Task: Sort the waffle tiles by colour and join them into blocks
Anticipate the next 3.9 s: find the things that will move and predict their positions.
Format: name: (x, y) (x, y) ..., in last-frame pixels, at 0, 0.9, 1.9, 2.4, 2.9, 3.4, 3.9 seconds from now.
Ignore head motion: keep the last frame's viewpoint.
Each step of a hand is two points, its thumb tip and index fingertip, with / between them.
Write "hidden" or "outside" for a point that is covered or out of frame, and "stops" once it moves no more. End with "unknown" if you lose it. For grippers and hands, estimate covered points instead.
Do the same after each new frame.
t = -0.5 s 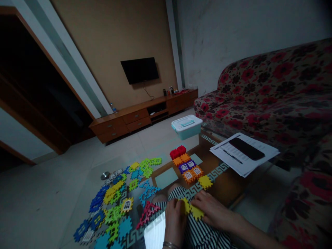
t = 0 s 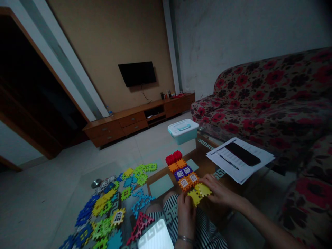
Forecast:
yellow waffle tile: hidden hidden (108, 199) (126, 200) (149, 201) (190, 200) (193, 196)
left hand: (191, 209)/(193, 199) (192, 208)/(192, 194) (105, 216)/(104, 205) (104, 230)/(106, 218) unknown
right hand: (212, 196)/(197, 182) (207, 196)/(199, 182) (131, 203)/(121, 195) (121, 204)/(117, 203) (152, 208)/(142, 194) (196, 200)/(182, 195) (165, 211)/(154, 207)

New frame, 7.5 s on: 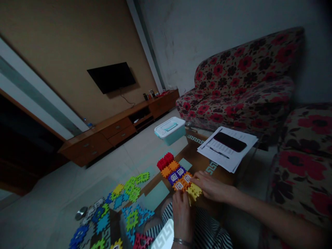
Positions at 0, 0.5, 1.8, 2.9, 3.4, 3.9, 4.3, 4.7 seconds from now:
yellow waffle tile: (118, 190) (118, 190) (118, 190) (111, 206) (185, 179) (195, 186) stops
yellow waffle tile: hidden hidden hidden outside (126, 248) (163, 219) (189, 197) (189, 197)
left hand: (186, 209)/(188, 194) (189, 210)/(189, 198) outside outside unknown
right hand: (206, 190)/(190, 184) (208, 195)/(192, 180) (128, 192)/(119, 192) (117, 206)/(113, 205) (185, 174)/(184, 172) (195, 180)/(192, 180) (200, 178)/(197, 176) (205, 187)/(199, 181)

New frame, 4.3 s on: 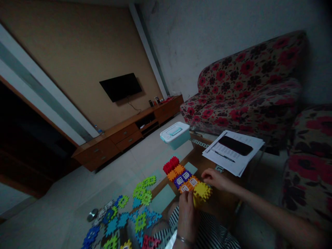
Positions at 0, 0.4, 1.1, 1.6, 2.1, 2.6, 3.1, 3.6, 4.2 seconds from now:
green waffle tile: (141, 222) (141, 222) (141, 222) (141, 222) (138, 234) (136, 241) (172, 248) outside outside
green waffle tile: hidden hidden hidden hidden hidden hidden (145, 203) (143, 203) (158, 219)
left hand: (190, 213)/(192, 191) (193, 211)/(190, 191) (209, 230)/(189, 207) outside/(129, 243) outside outside/(116, 241) outside/(120, 236) outside/(183, 240) outside
right hand: (205, 181)/(202, 179) (211, 190)/(205, 184) (213, 198)/(206, 186) (161, 233)/(152, 225) (140, 239)/(136, 228) (140, 244)/(135, 233) (174, 248)/(165, 243) (147, 209)/(145, 200) (170, 222)/(161, 212)

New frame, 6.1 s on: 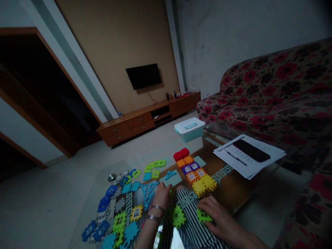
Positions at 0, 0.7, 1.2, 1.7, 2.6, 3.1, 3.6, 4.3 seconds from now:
green waffle tile: (178, 216) hidden hidden (201, 227) (211, 203) stops
green waffle tile: (204, 216) (176, 220) (196, 215) (219, 199) (220, 198) stops
green waffle tile: (171, 192) (173, 205) (175, 216) (175, 216) (175, 216) (175, 216) (176, 219) hidden
right hand: (211, 225)/(195, 211) (184, 226)/(170, 217) (207, 225)/(188, 208) (230, 206)/(214, 196) (230, 205)/(218, 194) (225, 202)/(218, 193) (182, 230)/(170, 216) unknown

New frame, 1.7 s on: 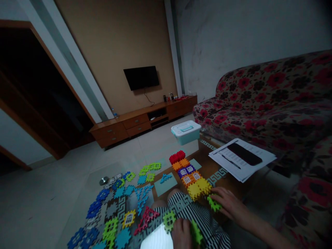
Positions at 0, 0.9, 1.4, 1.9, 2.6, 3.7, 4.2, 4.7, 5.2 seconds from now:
green waffle tile: (196, 232) (206, 207) (206, 207) (204, 206) (204, 206) hidden hidden hidden hidden
green waffle tile: (170, 220) (170, 220) (170, 220) (170, 225) hidden (215, 195) (214, 196) (214, 198) hidden
green waffle tile: (150, 178) (150, 178) (150, 178) (150, 178) (154, 182) (203, 205) (203, 203) (204, 204) hidden
left hand: (191, 246)/(190, 227) (202, 221)/(203, 207) (201, 222)/(202, 207) (144, 200)/(146, 191) (155, 185)/(152, 182) (197, 201)/(189, 201) (200, 205)/(192, 204) (200, 212)/(194, 205) (150, 170)/(148, 165)
right hand: (225, 210)/(209, 200) (224, 209)/(213, 197) (220, 206)/(213, 197) (177, 236)/(165, 221) unknown

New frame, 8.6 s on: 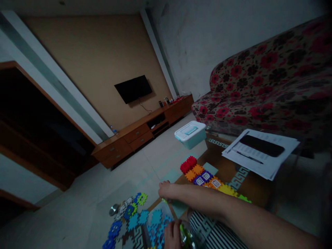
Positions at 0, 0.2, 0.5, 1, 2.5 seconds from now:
green waffle tile: hidden hidden (218, 181) (247, 199) hidden
green waffle tile: (184, 234) (211, 238) (246, 225) (242, 212) hidden
left hand: (174, 244)/(175, 219) outside/(202, 223) (232, 239)/(231, 210) (227, 225)/(228, 208) unknown

